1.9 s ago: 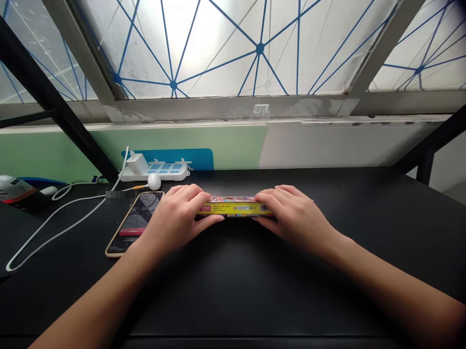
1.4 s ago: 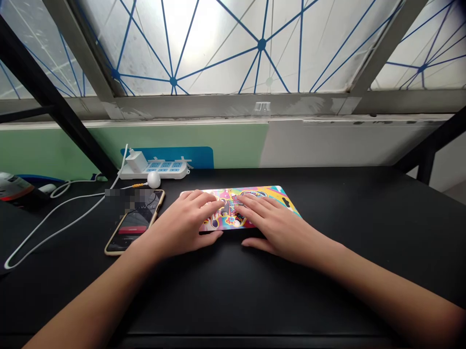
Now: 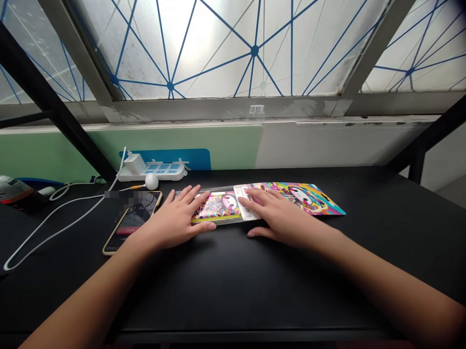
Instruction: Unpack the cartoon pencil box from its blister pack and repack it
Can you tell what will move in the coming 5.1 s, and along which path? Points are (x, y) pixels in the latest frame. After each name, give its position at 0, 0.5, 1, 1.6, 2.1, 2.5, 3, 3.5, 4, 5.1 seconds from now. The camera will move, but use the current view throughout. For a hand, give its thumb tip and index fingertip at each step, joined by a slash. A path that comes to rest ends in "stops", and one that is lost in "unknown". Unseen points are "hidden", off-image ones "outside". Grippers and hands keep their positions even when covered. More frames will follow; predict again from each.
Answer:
green cartoon pencil box: (224, 206) (221, 201) (228, 200) (230, 199) (228, 201) (227, 200) (223, 199) (229, 237) (234, 250) (237, 246)
cartoon printed backing card: (288, 201) (293, 199) (332, 218) (233, 248) (226, 260) stops
clear plastic blister tray: (224, 221) (221, 216) (228, 216) (231, 202) (227, 204) stops
right hand: (250, 227)/(242, 199) (272, 206)/(248, 196) (300, 219)/(266, 200) (195, 263)/(188, 242) (236, 199)/(239, 196) (238, 205)/(244, 191) (241, 204)/(246, 188) (276, 248)/(266, 245) (274, 282)/(269, 250) (293, 260)/(283, 231)

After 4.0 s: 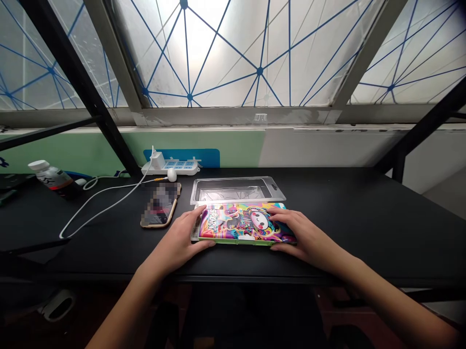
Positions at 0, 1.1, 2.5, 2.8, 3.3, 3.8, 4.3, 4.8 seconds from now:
green cartoon pencil box: (243, 224) (246, 221) (241, 220) (241, 227) (245, 226) (245, 220) (236, 176) (237, 190)
left hand: (212, 240)/(207, 206) (210, 233)/(207, 212) (202, 223)/(207, 205) (205, 230)/(204, 209) (200, 225)/(203, 208) (210, 237)/(197, 198) (218, 190)/(208, 165) (219, 197)/(214, 181)
right hand: (273, 246)/(270, 224) (288, 230)/(281, 211) (235, 211)/(238, 206) (258, 272)/(255, 248) (286, 234)/(277, 213) (285, 234)/(282, 211) (266, 186)/(266, 172) (261, 199)/(258, 187)

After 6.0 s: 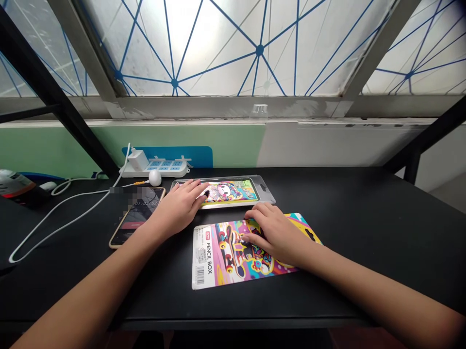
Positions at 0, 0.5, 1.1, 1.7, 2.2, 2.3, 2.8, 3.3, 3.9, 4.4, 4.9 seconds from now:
green cartoon pencil box: (221, 193) (219, 202) (220, 213) (222, 215) (222, 215) (223, 214) (222, 214) (230, 218) (231, 219) (203, 219) (214, 208)
cartoon printed backing card: (255, 249) (281, 245) (306, 224) (320, 223) (334, 216) (334, 215) (324, 217) (304, 223) (306, 229) (273, 223) (256, 222)
clear plastic blister tray: (224, 194) (222, 203) (223, 216) (226, 218) (226, 217) (226, 216) (226, 216) (231, 221) (232, 221) (196, 222) (211, 210)
left hand: (204, 196)/(207, 185) (210, 199)/(208, 203) (214, 210)/(212, 197) (214, 209)/(215, 198) (214, 210)/(215, 197) (214, 209)/(215, 197) (214, 209)/(215, 197) (228, 213)/(229, 202) (195, 177)/(206, 182) (183, 176)/(203, 179) (215, 211)/(218, 202)
right hand: (244, 233)/(247, 222) (264, 210)/(276, 215) (266, 201)/(270, 205) (277, 200)/(279, 207) (285, 194)/(288, 200) (285, 194)/(288, 199) (281, 194)/(284, 199) (262, 197)/(265, 204) (277, 216)/(276, 208) (237, 216)/(234, 191) (238, 204)/(238, 184)

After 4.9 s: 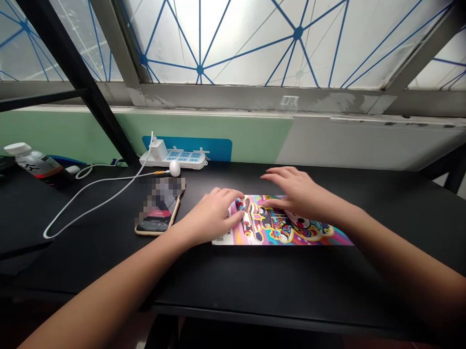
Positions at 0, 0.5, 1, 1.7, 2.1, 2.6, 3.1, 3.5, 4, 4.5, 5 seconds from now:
green cartoon pencil box: (240, 204) (251, 194) (261, 185) (264, 207) (267, 206) (273, 202) (276, 196) hidden hidden hidden (234, 204)
cartoon printed backing card: (280, 221) (259, 226) (268, 198) (272, 230) (273, 230) (272, 182) (275, 188) (270, 201) (273, 204) (281, 203) (306, 203)
clear plastic blister tray: (238, 206) (251, 196) (263, 186) (267, 210) (270, 209) (273, 204) (276, 197) hidden hidden hidden (234, 215)
left hand: (241, 207)/(242, 199) (248, 221)/(228, 218) (228, 198)/(220, 201) (244, 223)/(242, 189) (242, 221)/(251, 192) (247, 214)/(266, 195) (237, 198)/(242, 179) (240, 213)/(236, 218) (245, 219)/(236, 185) (246, 219)/(236, 185) (248, 220)/(242, 192)
right hand: (263, 201)/(261, 181) (297, 196)/(298, 181) (301, 202)/(302, 197) (323, 230)/(299, 205) (304, 205)/(295, 193) (294, 199)/(309, 186) (307, 206)/(313, 194) (286, 220)/(278, 205) (276, 229)/(265, 205) (295, 232)/(279, 204) (275, 230)/(264, 199)

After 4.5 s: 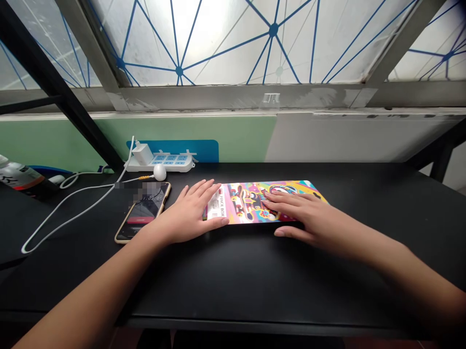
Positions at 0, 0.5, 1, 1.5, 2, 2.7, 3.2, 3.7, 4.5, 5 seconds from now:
green cartoon pencil box: hidden (217, 205) (218, 194) (235, 197) (241, 190) (247, 191) (248, 190) (245, 191) (246, 186) (255, 241)
cartoon printed backing card: (266, 202) (290, 200) (276, 197) (346, 206) (303, 245) (253, 238) stops
clear plastic blister tray: hidden (214, 216) (200, 189) (234, 200) (245, 193) (250, 192) (252, 190) (246, 195) stops
left hand: (228, 220)/(221, 186) (230, 221)/(226, 192) (235, 223)/(226, 185) (230, 208)/(224, 190) (228, 198)/(228, 186) (230, 197)/(232, 185) (228, 197)/(231, 189) (228, 196)/(230, 184) (223, 190)/(222, 172) (219, 252)/(226, 227)
right hand: (278, 230)/(263, 203) (259, 230)/(248, 199) (234, 225)/(224, 197) (315, 207)/(287, 192) (264, 274)/(237, 250) (217, 257)/(203, 236) (231, 222)/(227, 223) (262, 194)/(264, 183) (269, 188)/(278, 180) (304, 256)/(300, 257)

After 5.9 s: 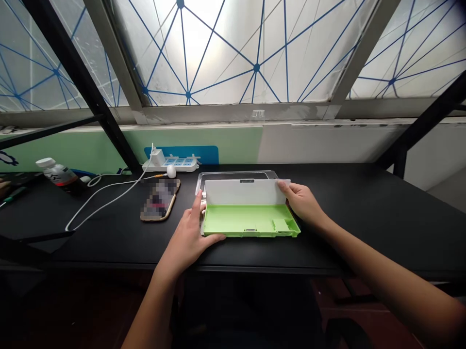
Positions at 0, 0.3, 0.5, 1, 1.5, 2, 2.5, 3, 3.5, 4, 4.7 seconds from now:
green cartoon pencil box: (249, 215) (250, 215) (251, 216) (250, 216) (242, 212) (244, 208) (247, 215) (248, 211) (247, 203) (240, 173) (237, 181)
left hand: (220, 232)/(200, 190) (220, 230)/(200, 192) (216, 223)/(205, 202) (217, 222)/(213, 215) (217, 224)/(208, 198) (212, 220)/(204, 191) (210, 223)/(208, 203) (203, 214)/(207, 201) (207, 212)/(205, 190) (218, 188)/(210, 162) (218, 194)/(210, 176)
right hand: (279, 184)/(278, 199) (287, 190)/(283, 202) (296, 218)/(281, 203) (286, 209)/(282, 215) (255, 207)/(253, 198) (244, 191)/(242, 195) (279, 249)/(269, 223) (290, 212)/(284, 205) (283, 213)/(282, 192) (268, 179)/(269, 165) (266, 185)/(262, 174)

